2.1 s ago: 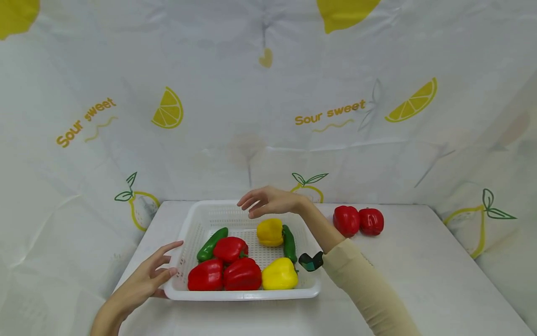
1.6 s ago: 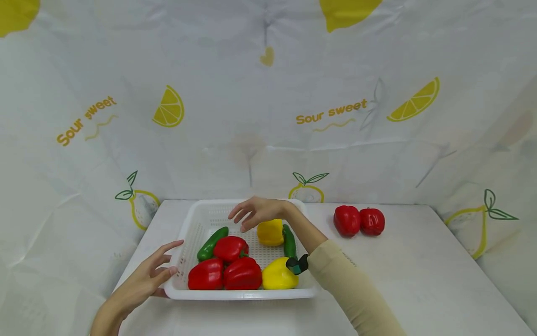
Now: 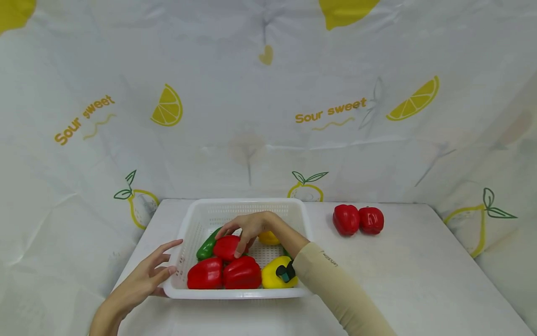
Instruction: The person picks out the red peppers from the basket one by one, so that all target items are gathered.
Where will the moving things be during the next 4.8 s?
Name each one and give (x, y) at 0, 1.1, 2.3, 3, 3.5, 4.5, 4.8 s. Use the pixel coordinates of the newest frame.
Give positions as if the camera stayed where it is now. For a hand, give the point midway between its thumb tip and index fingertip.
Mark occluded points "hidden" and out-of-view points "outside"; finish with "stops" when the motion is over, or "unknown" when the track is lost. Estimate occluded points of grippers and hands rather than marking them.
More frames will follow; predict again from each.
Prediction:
red bell pepper: (230, 248) (236, 231) (265, 211) (291, 200) (305, 196) (314, 196) (315, 198)
right hand: (231, 251) (237, 231) (268, 210) (295, 200) (314, 196) (327, 189) (328, 191)

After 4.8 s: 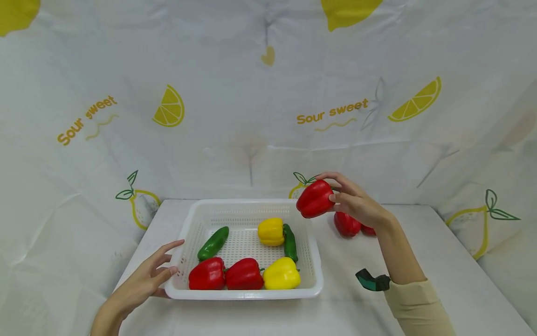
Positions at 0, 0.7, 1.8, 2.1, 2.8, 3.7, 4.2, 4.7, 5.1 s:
red bell pepper: (316, 199) (320, 202) (330, 202) (333, 203) (355, 201) (395, 206) (403, 217) (399, 221) (398, 221)
right hand: (330, 192) (330, 193) (332, 202) (335, 202) (357, 201) (397, 206) (405, 216) (401, 219) (400, 218)

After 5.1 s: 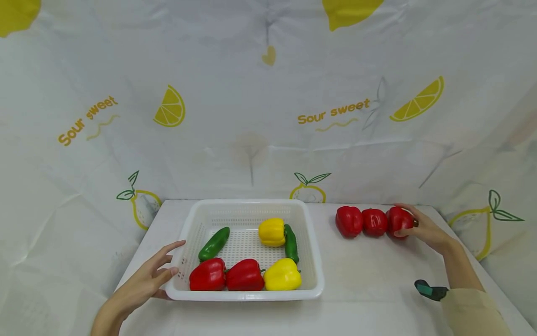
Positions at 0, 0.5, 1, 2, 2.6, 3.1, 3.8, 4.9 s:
right hand: (402, 219) (402, 218) (403, 218) (401, 203) (381, 195) (358, 195) (310, 201) (245, 242)

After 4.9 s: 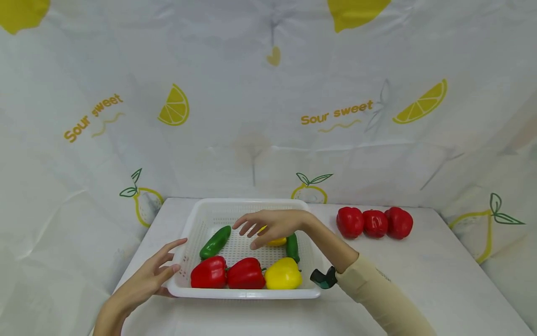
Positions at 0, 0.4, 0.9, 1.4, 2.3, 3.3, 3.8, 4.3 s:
red bell pepper: (247, 273) (247, 273) (246, 274) (248, 274) (248, 262) (277, 231) (296, 222) (313, 217)
right hand: (247, 240) (243, 258) (246, 275) (247, 279) (250, 262) (280, 231) (304, 224) (320, 218)

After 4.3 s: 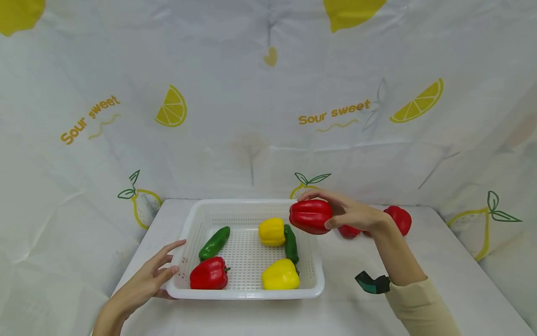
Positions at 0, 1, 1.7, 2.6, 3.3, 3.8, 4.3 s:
red bell pepper: (311, 217) (320, 209) (324, 208) (332, 208) (342, 211) (349, 218) (354, 233)
right hand: (319, 217) (335, 206) (340, 204) (342, 199) (344, 213) (353, 219) (360, 235)

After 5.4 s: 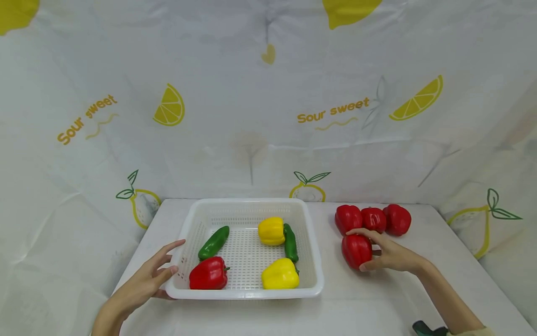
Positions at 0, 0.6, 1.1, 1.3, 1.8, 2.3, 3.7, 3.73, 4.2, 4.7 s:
right hand: (363, 253) (362, 251) (365, 250) (369, 247) (367, 230) (339, 222) (251, 226) (249, 227) (225, 243) (215, 258)

